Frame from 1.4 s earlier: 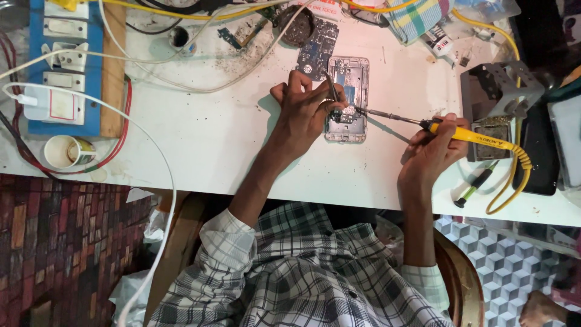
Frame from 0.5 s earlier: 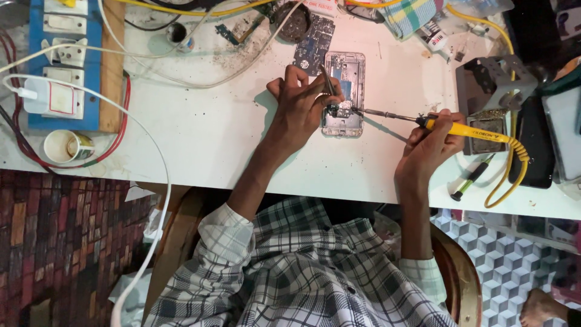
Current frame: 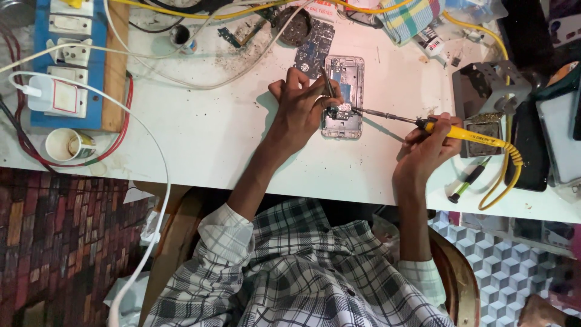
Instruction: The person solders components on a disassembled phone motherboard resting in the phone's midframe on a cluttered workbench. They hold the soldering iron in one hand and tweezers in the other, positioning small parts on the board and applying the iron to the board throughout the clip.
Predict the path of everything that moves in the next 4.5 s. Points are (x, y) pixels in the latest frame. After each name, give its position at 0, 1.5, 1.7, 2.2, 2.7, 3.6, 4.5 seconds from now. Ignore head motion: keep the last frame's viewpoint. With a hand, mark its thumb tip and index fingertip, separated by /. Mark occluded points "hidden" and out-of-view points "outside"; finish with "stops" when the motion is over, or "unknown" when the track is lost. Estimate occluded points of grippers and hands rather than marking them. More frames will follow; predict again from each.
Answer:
left hand: (335, 101)/(343, 88) (330, 101)/(339, 81) (330, 102)/(340, 93) (337, 100)/(340, 88) (338, 103)/(340, 101) (337, 101)/(342, 99) (336, 100)/(345, 97)
right hand: (450, 116)/(437, 125) (447, 119)/(430, 127) (443, 117)/(423, 125) (442, 114)/(427, 124) (445, 113)/(429, 124) (444, 113)/(428, 120) (446, 117)/(432, 125)

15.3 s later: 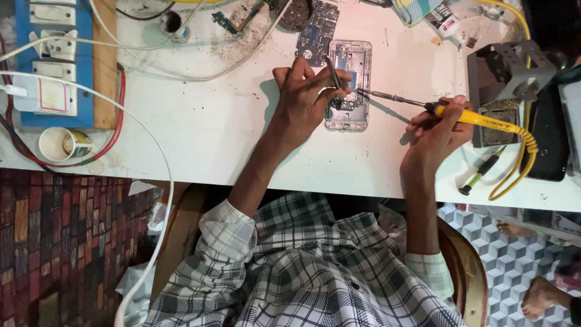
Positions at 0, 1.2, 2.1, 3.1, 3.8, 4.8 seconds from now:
metal tweezers: (334, 74) (338, 79) (337, 84) (333, 77) (319, 34) (283, 85)
silver phone midframe: (350, 86) (350, 86) (350, 86) (350, 86) (351, 84) (322, 111)
dark blue circuit board: (317, 34) (317, 34) (317, 34) (317, 34) (320, 20) (270, 71)
left hand: (346, 95)/(351, 76) (347, 96)/(349, 85) (350, 95)/(353, 87) (345, 90)/(350, 81) (341, 35)/(344, 31) (293, 89)/(299, 81)
right hand: (460, 101)/(443, 107) (464, 103)/(453, 111) (461, 105)/(444, 113) (473, 107)/(458, 110) stops

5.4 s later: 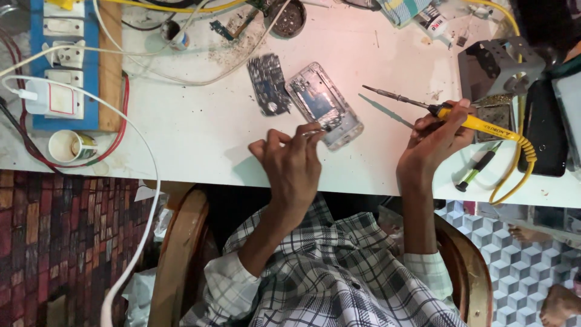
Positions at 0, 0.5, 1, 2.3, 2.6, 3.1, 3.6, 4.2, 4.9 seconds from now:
metal tweezers: (313, 133) (264, 116) (270, 71) (284, 56) (264, 67) (276, 70) (253, 119) (336, 125) (268, 88)
silver phone midframe: (324, 105) (335, 125) (335, 125) (335, 125) (335, 125) (335, 125) (335, 125) (337, 115) (325, 113)
dark blue circuit board: (269, 84) (273, 87) (277, 64) (292, 83) (288, 90) (270, 69) (267, 72) stops
left hand: (324, 136)/(317, 128) (280, 122)/(280, 118) (283, 75)/(286, 61) (296, 71)/(301, 68) (272, 79)/(281, 77) (289, 79)/(294, 74) (274, 126)/(278, 119) (338, 133)/(346, 125) (287, 99)/(290, 93)

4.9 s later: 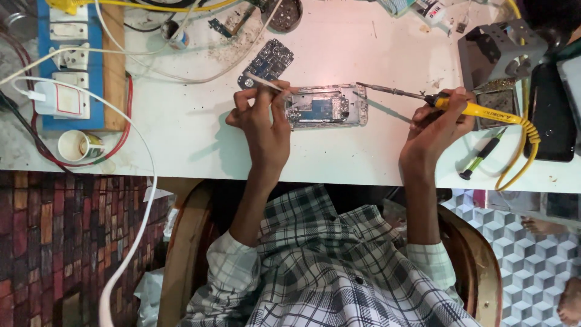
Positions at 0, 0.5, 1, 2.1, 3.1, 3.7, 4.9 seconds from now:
yellow soldering iron: (441, 103) (437, 107) (429, 103) stops
metal tweezers: (268, 84) (296, 84) (308, 73) (306, 81) (309, 77) (309, 75) (318, 80)
left hand: (287, 94)/(290, 88) (307, 91)/(322, 94) (308, 63)/(328, 70) (325, 95)/(325, 91) (327, 92)/(327, 88) (327, 93)/(328, 90) (333, 99)/(333, 78)
right hand: (465, 91)/(454, 98) (454, 91)/(446, 99) (446, 84)/(437, 100) (445, 86)/(434, 102) (444, 84)/(431, 100) (442, 83)/(429, 99) (442, 86)/(431, 104)

